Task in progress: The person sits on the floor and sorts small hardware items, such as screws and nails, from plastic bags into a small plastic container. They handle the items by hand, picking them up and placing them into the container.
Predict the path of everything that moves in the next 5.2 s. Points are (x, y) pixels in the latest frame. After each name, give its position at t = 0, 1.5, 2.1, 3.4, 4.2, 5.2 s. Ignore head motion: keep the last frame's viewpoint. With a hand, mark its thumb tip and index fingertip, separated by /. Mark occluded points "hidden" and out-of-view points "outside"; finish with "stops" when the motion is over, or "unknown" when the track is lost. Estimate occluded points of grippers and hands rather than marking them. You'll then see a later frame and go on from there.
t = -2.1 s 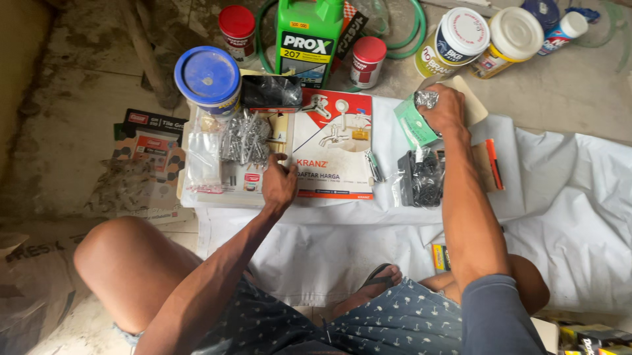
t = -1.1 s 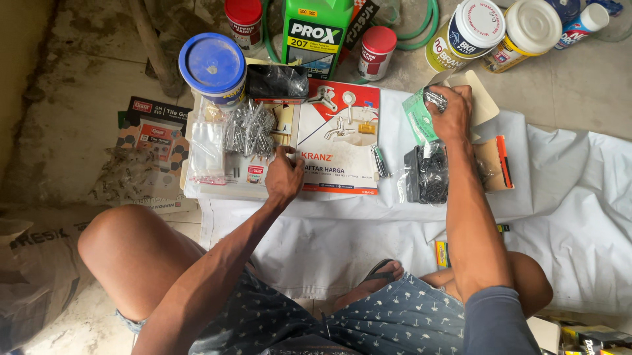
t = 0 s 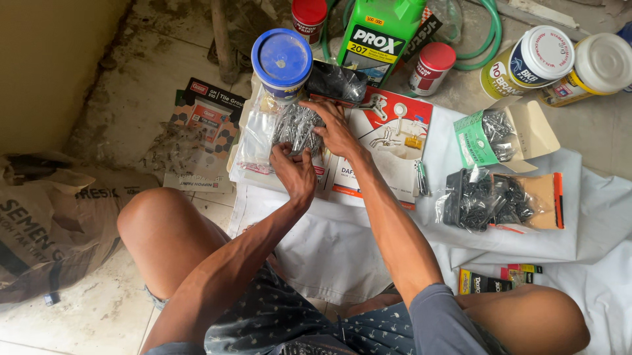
small clear bag of silver nails: (306, 128) (505, 130) (505, 130) hidden hidden hidden
small clear bag of silver nails: hidden (315, 144) (346, 156) (495, 122) (495, 120) (503, 132)
left hand: (307, 148)/(290, 145) (304, 143)/(301, 140) (335, 152)/(332, 151) (338, 161)/(341, 163) (321, 160)/(319, 160) (296, 149)/(290, 145)
right hand: (310, 127)/(296, 100) (522, 136)/(526, 122) (344, 176)/(357, 131) (488, 130)/(500, 105) (493, 132)/(508, 114) (282, 150)/(284, 118)

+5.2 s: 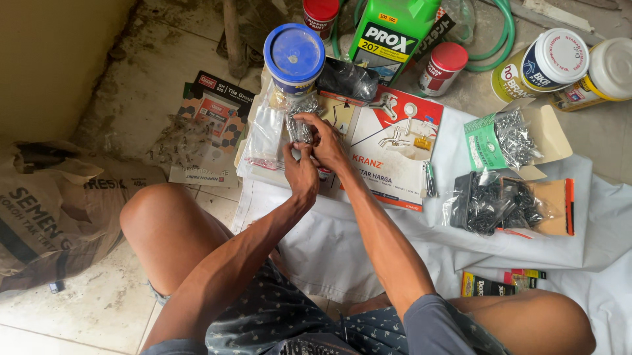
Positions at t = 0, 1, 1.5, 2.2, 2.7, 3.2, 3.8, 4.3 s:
small clear bag of silver nails: (300, 129) (370, 154) (407, 155) (517, 123) (519, 124) (522, 135) stops
small clear bag of silver nails: (307, 104) (307, 104) (307, 104) (307, 104) (307, 104) (307, 104) (304, 118) (317, 124)
left hand: (305, 145)/(298, 142) (361, 153)/(368, 145) (386, 157)/(385, 152) (372, 169)/(374, 166) (368, 171)/(371, 168) (328, 146)/(314, 130) (307, 138)/(299, 121) (316, 144)/(326, 143)
right hand: (291, 146)/(294, 114) (382, 153)/(386, 129) (410, 159)/(410, 140) (534, 117)/(536, 106) (505, 136)/(551, 113) (463, 115)/(482, 105) (309, 124)/(304, 111) (313, 134)/(311, 115)

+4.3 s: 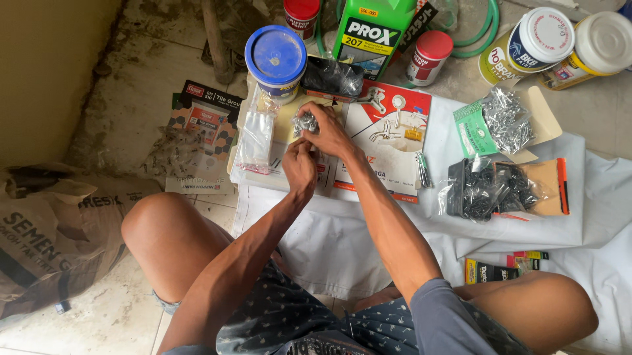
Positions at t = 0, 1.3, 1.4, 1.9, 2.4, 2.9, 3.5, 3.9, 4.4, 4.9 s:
small clear bag of silver nails: (305, 123) (503, 112) (505, 112) (518, 112) (520, 115) (521, 118) (549, 130) (543, 128) stops
green cardboard box with open flap: (479, 131) (479, 131) (479, 131) (479, 131) (479, 131) (493, 135) (508, 145) (509, 137) (503, 136) (503, 136)
left hand: (305, 143)/(316, 141) (312, 149)/(313, 145) (314, 147)/(315, 144) (329, 146)/(327, 138) (457, 135)/(438, 108) (526, 112)/(496, 97) (560, 119)/(529, 103) (478, 123)/(459, 105) (367, 176)/(357, 164) (358, 190)/(356, 180)
right hand: (303, 133)/(299, 115) (493, 129)/(511, 106) (495, 128)/(514, 106) (500, 128)/(543, 95) (551, 123)/(573, 101) (535, 118)/(553, 97) (565, 127)/(577, 122) (567, 128)/(594, 124) (485, 193)/(483, 180) (495, 183)/(495, 181)

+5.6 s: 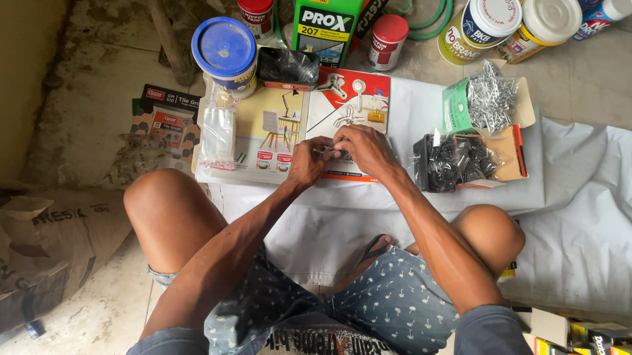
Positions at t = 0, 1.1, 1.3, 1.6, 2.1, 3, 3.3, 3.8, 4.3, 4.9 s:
small clear bag of black screws: (334, 153) (329, 149) (332, 146) (340, 148) (342, 148) (344, 144) stops
left hand: (339, 154)/(337, 144) (330, 142)/(331, 142) (331, 139)/(332, 137) (337, 140)/(339, 139) (341, 140)/(336, 127) (338, 138)/(336, 132) (337, 140)/(340, 132) (336, 140)/(340, 134) (337, 139)/(340, 138) (335, 135)/(335, 136)
right hand: (338, 144)/(337, 145) (317, 68)/(313, 63) (350, 128)/(349, 117) (348, 138)/(348, 136) (352, 138)/(350, 136) (352, 140)/(353, 134) (353, 140)/(353, 135) (354, 141)/(356, 135) (356, 140)/(356, 139) (359, 138)/(359, 132)

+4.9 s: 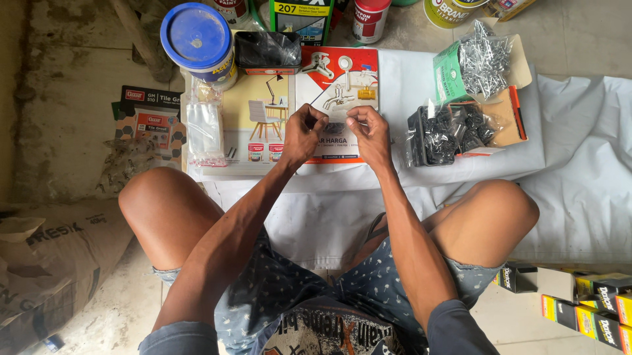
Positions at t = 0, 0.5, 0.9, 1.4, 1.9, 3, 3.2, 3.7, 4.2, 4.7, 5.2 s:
left hand: (324, 119)/(324, 120) (324, 123)/(330, 120) (326, 122)/(331, 121) (323, 120)/(330, 118) (324, 122)/(332, 120) (326, 131)/(329, 134) (326, 131)/(328, 136) (327, 126)/(329, 132) stops
right hand: (349, 119)/(349, 113) (348, 120)/(345, 116) (348, 120)/(342, 115) (343, 122)/(342, 116) (344, 122)/(340, 118) (343, 128)/(338, 124) (343, 128)/(338, 124) (340, 127)/(336, 126) (341, 129)/(341, 125) stops

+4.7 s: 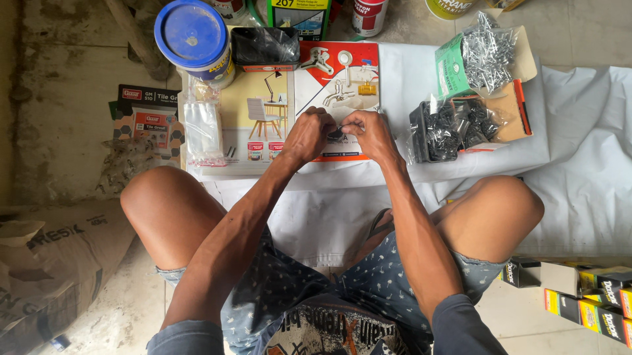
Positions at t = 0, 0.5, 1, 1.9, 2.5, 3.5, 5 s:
small metal stapler: (387, 122) (387, 122) (387, 122) (387, 98) (342, 111) (337, 109) (379, 94)
right hand: (344, 128)/(342, 124) (343, 126)/(342, 125) (343, 124)/(344, 123) (373, 110)/(383, 92) (334, 121)/(338, 104) (331, 118)/(334, 105) (371, 101)/(376, 93)

